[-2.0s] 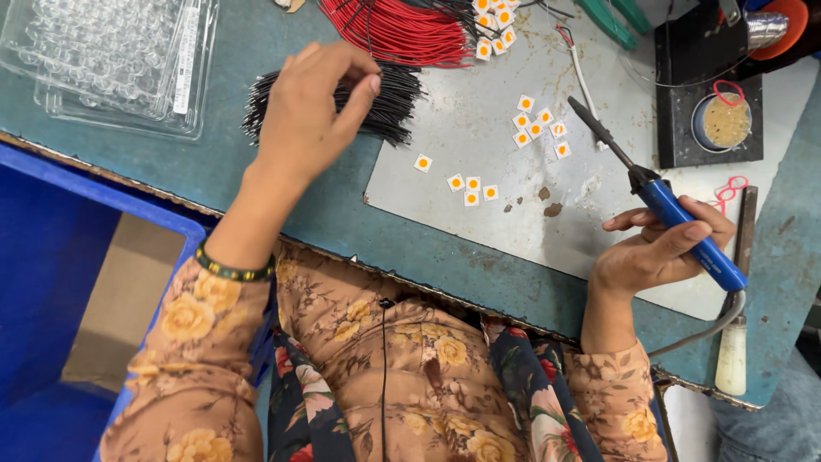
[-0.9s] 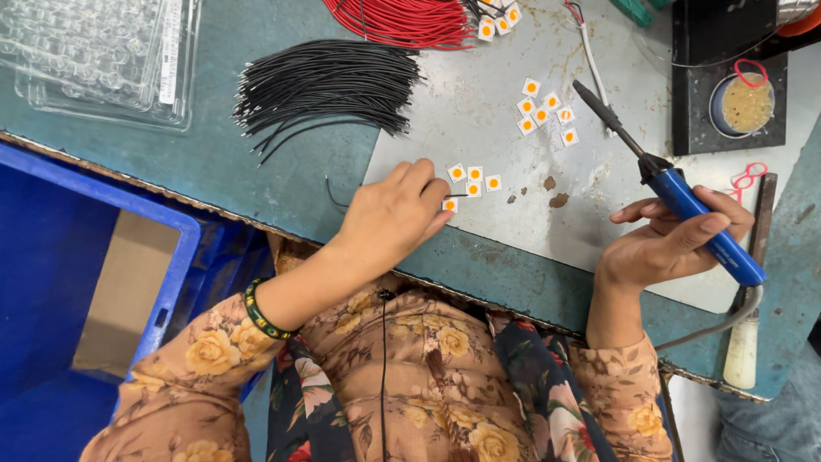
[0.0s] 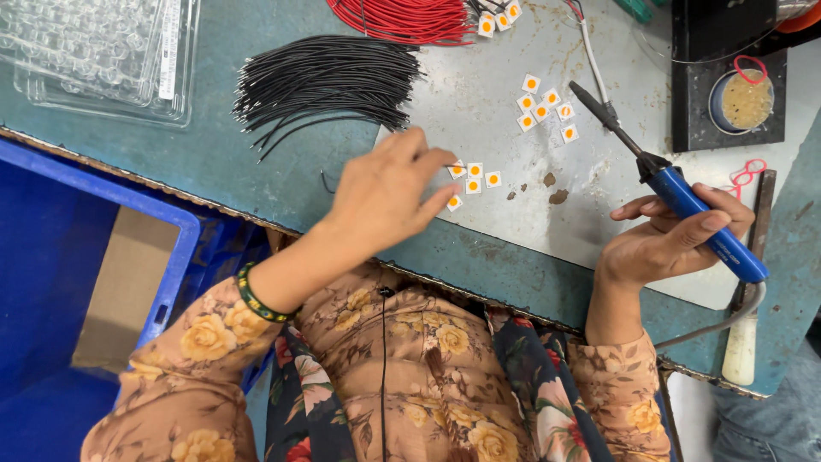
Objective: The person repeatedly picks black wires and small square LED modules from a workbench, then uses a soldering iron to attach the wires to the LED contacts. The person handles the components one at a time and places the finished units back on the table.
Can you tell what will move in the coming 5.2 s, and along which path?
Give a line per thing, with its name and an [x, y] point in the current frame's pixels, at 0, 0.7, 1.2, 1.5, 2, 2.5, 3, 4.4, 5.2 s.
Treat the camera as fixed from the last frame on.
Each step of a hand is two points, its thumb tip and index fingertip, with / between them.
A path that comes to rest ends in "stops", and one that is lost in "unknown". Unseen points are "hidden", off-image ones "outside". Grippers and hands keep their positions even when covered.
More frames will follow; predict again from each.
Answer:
blue soldering iron: [667, 184] [637, 206] [562, 267] [551, 270] [546, 269] [546, 268] [552, 266] [547, 267] [514, 270]
black wire: [387, 182] [366, 195] [355, 198] stops
left hand: [448, 187]/[447, 165] [423, 215]/[426, 204] [423, 219]/[419, 209] stops
right hand: [730, 222]/[701, 194] [712, 228]/[683, 210] [609, 301]/[607, 271] [591, 294]/[591, 269] [582, 289]/[581, 265] [585, 291]/[583, 266] [591, 290]/[592, 265] [584, 284]/[584, 263] [529, 282]/[548, 266]

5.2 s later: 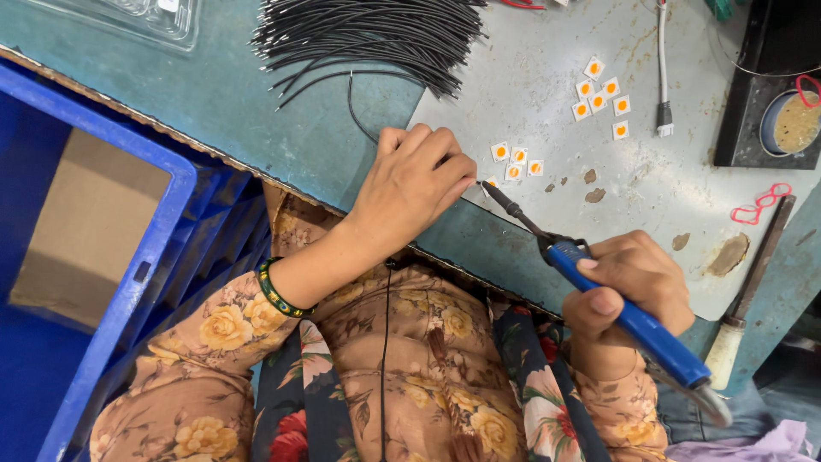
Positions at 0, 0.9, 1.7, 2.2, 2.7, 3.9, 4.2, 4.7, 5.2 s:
blue soldering iron: [580, 267] [621, 243] [708, 239] [721, 244] [718, 237] [711, 230] [709, 228] [709, 226] [697, 218]
square white and yellow LED module: [491, 186] [491, 185] outside hidden hidden hidden hidden hidden hidden
black wire: hidden hidden hidden hidden hidden hidden hidden [434, 86] [459, 133]
left hand: [469, 183]/[467, 174] [471, 183]/[469, 174] outside outside [524, 182]/[545, 156] [434, 61]/[436, 49] [430, 21]/[428, 16] [476, 100]/[469, 85] [495, 159]/[494, 134]
right hand: [606, 287]/[613, 267] [665, 291]/[672, 253] [748, 301]/[736, 263] [760, 312]/[744, 270] [779, 297]/[764, 249] [776, 283]/[758, 243] [782, 282]/[749, 243] [765, 287]/[748, 249] [760, 279]/[729, 241]

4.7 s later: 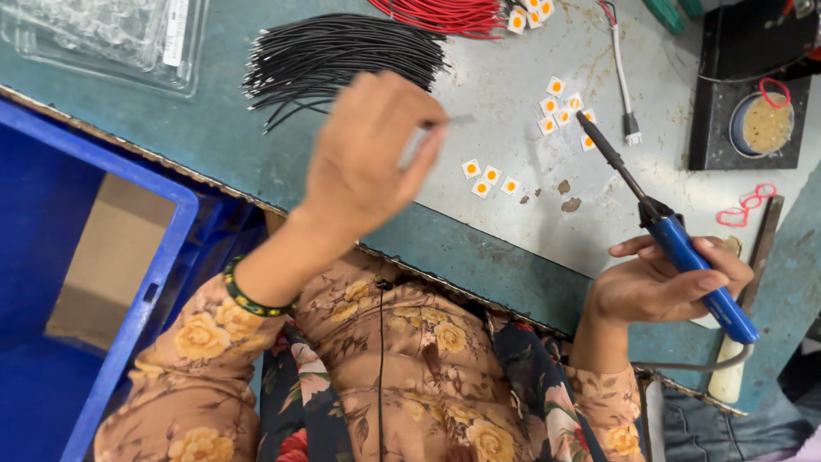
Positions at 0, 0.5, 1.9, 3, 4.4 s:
blue soldering iron: [666, 230] [655, 224] [584, 256] [556, 243] [551, 243]
black wire: [398, 127] [431, 165] [366, 166] stops
square white and yellow LED module: [471, 168] [471, 168] [458, 181] stops
left hand: [435, 135]/[426, 124] [466, 185]/[461, 164] [431, 186]/[428, 178] [421, 180]/[427, 179] [420, 183]/[428, 177]
right hand: [720, 280]/[706, 248] [716, 273]/[689, 242] [637, 296]/[632, 263] [598, 270]/[595, 242] [591, 268]/[591, 241]

